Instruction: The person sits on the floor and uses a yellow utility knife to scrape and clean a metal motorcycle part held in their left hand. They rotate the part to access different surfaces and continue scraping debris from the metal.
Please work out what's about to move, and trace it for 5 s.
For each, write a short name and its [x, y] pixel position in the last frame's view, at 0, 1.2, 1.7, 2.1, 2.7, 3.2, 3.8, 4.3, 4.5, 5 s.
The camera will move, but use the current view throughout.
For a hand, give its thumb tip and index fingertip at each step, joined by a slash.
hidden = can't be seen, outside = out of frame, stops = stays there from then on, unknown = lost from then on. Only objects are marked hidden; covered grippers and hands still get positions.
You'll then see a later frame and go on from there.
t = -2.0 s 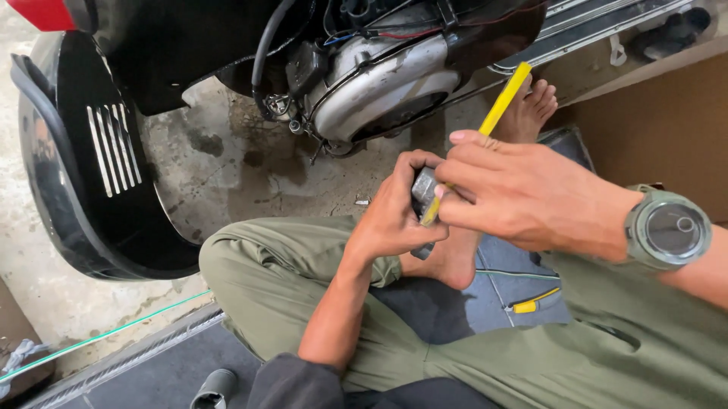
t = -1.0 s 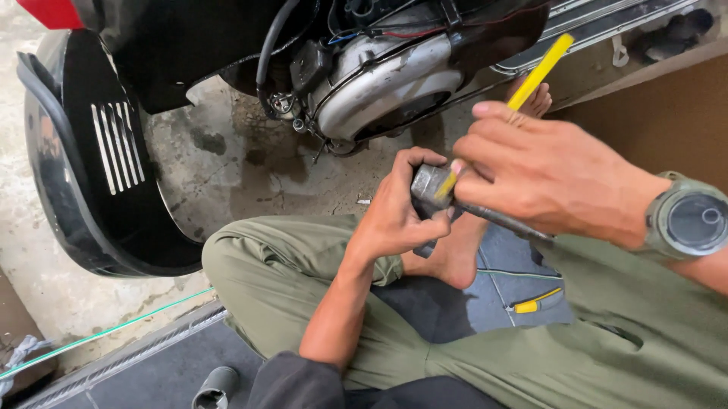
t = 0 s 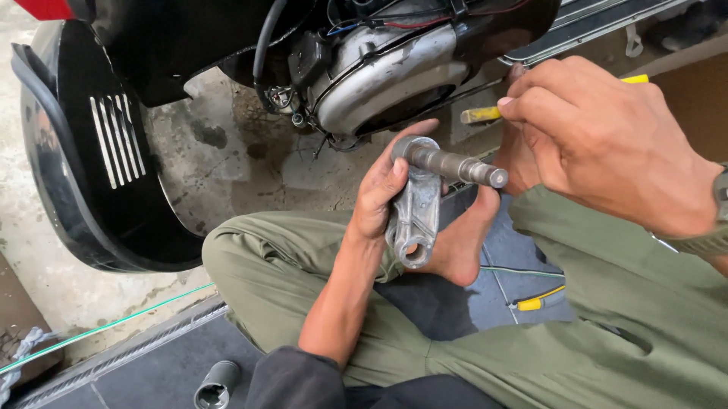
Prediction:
forked metal motorcycle part with shaft: [419, 193] [421, 182] [430, 191] [427, 199] [444, 209] stops
yellow utility knife: [555, 99] [523, 89] [511, 138] [507, 155] [530, 147] [529, 155] [530, 152] [537, 156] [547, 147] [526, 163]
left hand: [406, 163]/[431, 125] [413, 150]/[420, 130] [417, 156]/[438, 134] [402, 149]/[439, 143] [430, 165]/[460, 154] [422, 161]/[456, 156] [425, 161]/[458, 156] [425, 157]/[457, 151] [429, 160]/[461, 155] [423, 152]/[452, 149]
right hand: [543, 124]/[516, 108] [545, 90]/[537, 87] [499, 153]/[489, 154] [492, 175]/[490, 179] [498, 176]/[515, 178] [487, 185]/[505, 187] [481, 177]/[506, 181] [481, 187]/[509, 189] [500, 166]/[521, 175] [483, 195]/[501, 193]

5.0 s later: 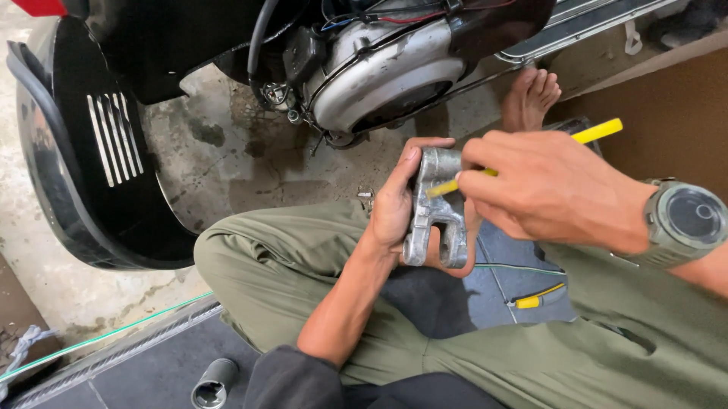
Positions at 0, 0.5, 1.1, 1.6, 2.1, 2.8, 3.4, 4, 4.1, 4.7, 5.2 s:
forked metal motorcycle part with shaft: [437, 204] [433, 198] [429, 201] [425, 195] [425, 191] [420, 187] [417, 184] [413, 185] stops
yellow utility knife: [521, 160] [512, 175] [517, 161] [504, 170] [498, 185] [503, 202] [503, 199] [511, 207] [512, 206] [505, 201] [522, 201]
left hand: [418, 149]/[447, 146] [415, 149]/[445, 145] [420, 150]/[443, 143] [412, 147]/[435, 140] [402, 141]/[428, 138] [395, 136]/[420, 136] [389, 135]/[413, 134] [412, 156]/[401, 127] [412, 156]/[402, 128] [410, 153]/[405, 128] [404, 158]/[398, 126]
right hand: [479, 193]/[496, 191] [468, 208]/[490, 208] [469, 196]/[490, 194] [467, 202]/[477, 202] [459, 218]/[485, 217] [457, 235]/[478, 226] [457, 223]/[479, 221] [459, 233]/[482, 227] [459, 233]/[484, 228] [455, 227]/[478, 224] [469, 246]/[497, 235]

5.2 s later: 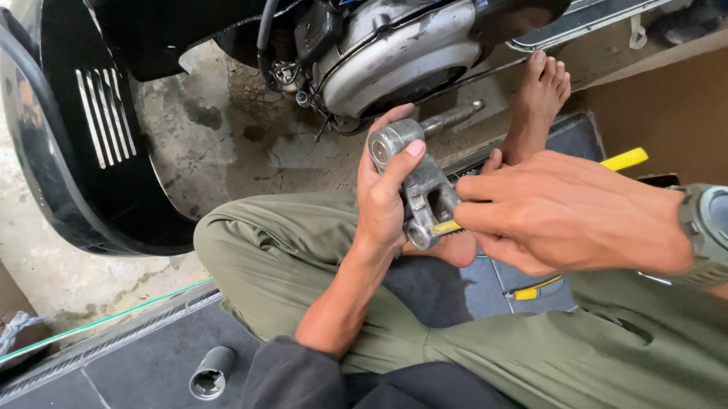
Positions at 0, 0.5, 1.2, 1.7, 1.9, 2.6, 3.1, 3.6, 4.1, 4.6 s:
forked metal motorcycle part with shaft: [421, 175] [411, 173] [404, 173] [403, 171] [403, 168] [409, 168] [419, 171] [425, 173] stops
yellow utility knife: [537, 193] [507, 196] [524, 184] [528, 181] [506, 184] [504, 164] [516, 157] [539, 122] [509, 152] [527, 139]
left hand: [418, 145]/[410, 112] [403, 166]/[383, 116] [393, 156]/[375, 118] [388, 148]/[381, 113] [386, 143]/[381, 113] [393, 136]/[398, 116] [415, 137]/[420, 117] [425, 140]/[434, 121] [423, 136]/[433, 123] [432, 141]/[443, 125]
right hand: [480, 237]/[510, 226] [490, 217]/[493, 207] [479, 226]/[502, 226] [486, 229]/[488, 221] [461, 219]/[481, 220] [488, 214]/[477, 220] [499, 206]/[461, 215] [500, 186]/[479, 184] [482, 212]/[470, 232] [466, 219]/[480, 216]

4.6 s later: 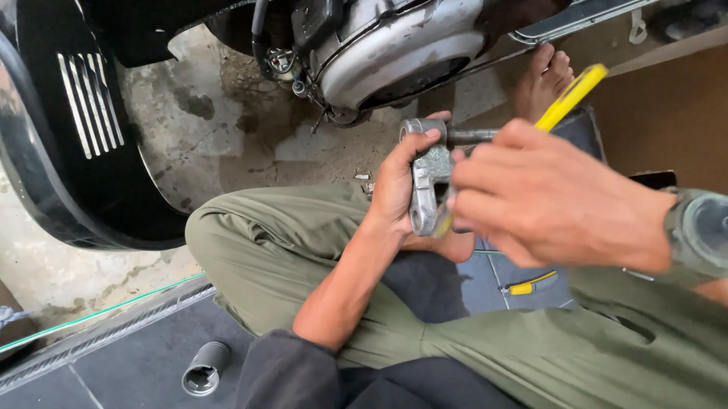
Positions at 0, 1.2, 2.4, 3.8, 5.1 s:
yellow utility knife: [535, 132] [501, 150] [517, 138] [502, 150] [504, 146]
left hand: [434, 133]/[446, 116] [438, 136]/[448, 122] [441, 139]/[455, 122] [442, 138]/[458, 124] [443, 138]/[459, 128]
right hand: [469, 214]/[484, 211] [440, 227]/[462, 233] [478, 203]/[470, 225] [433, 233]/[461, 230] [475, 210]/[460, 231]

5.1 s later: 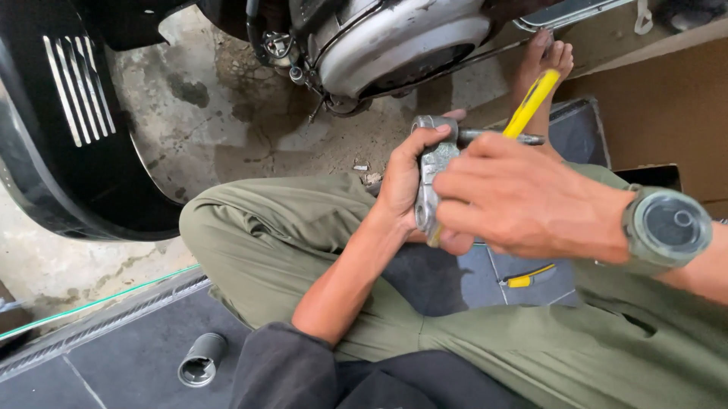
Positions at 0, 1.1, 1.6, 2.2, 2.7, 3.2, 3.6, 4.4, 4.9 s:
yellow utility knife: [510, 135] [510, 134] [501, 152] [501, 149] [506, 145] [553, 90] [556, 89] [515, 133] [520, 121]
left hand: [446, 126]/[462, 116] [447, 124]/[464, 116] [445, 125]/[466, 115] [449, 131]/[466, 118] [449, 127]/[466, 116] [445, 125]/[466, 115] [437, 113]/[471, 115] [438, 108]/[473, 117] [435, 107]/[470, 116]
right hand: [478, 201]/[463, 223] [444, 206]/[463, 221] [432, 228]/[452, 233] [433, 227]/[452, 232] [428, 233]/[467, 227] [470, 153]/[499, 168] [475, 151]/[497, 164] [469, 193]/[462, 221] [461, 190]/[467, 208]

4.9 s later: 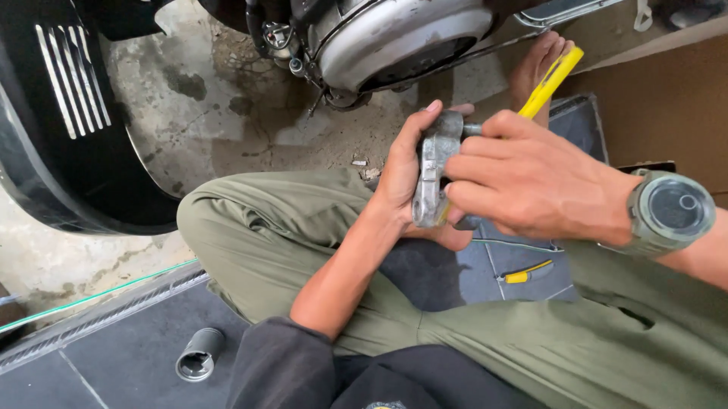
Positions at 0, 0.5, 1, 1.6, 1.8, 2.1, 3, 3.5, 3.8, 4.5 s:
yellow utility knife: [523, 116] [501, 145] [521, 128] [526, 123] [532, 112] [518, 131] [512, 140] [559, 94] [532, 113] [526, 125]
right hand: [463, 185]/[468, 203] [435, 222]/[452, 229] [454, 198]/[473, 211] [458, 191]/[474, 205] [462, 191]/[470, 205] [463, 194]/[471, 212] [444, 216]/[456, 225] [478, 164]/[499, 173] [466, 190]/[467, 209] [472, 193]/[468, 209]

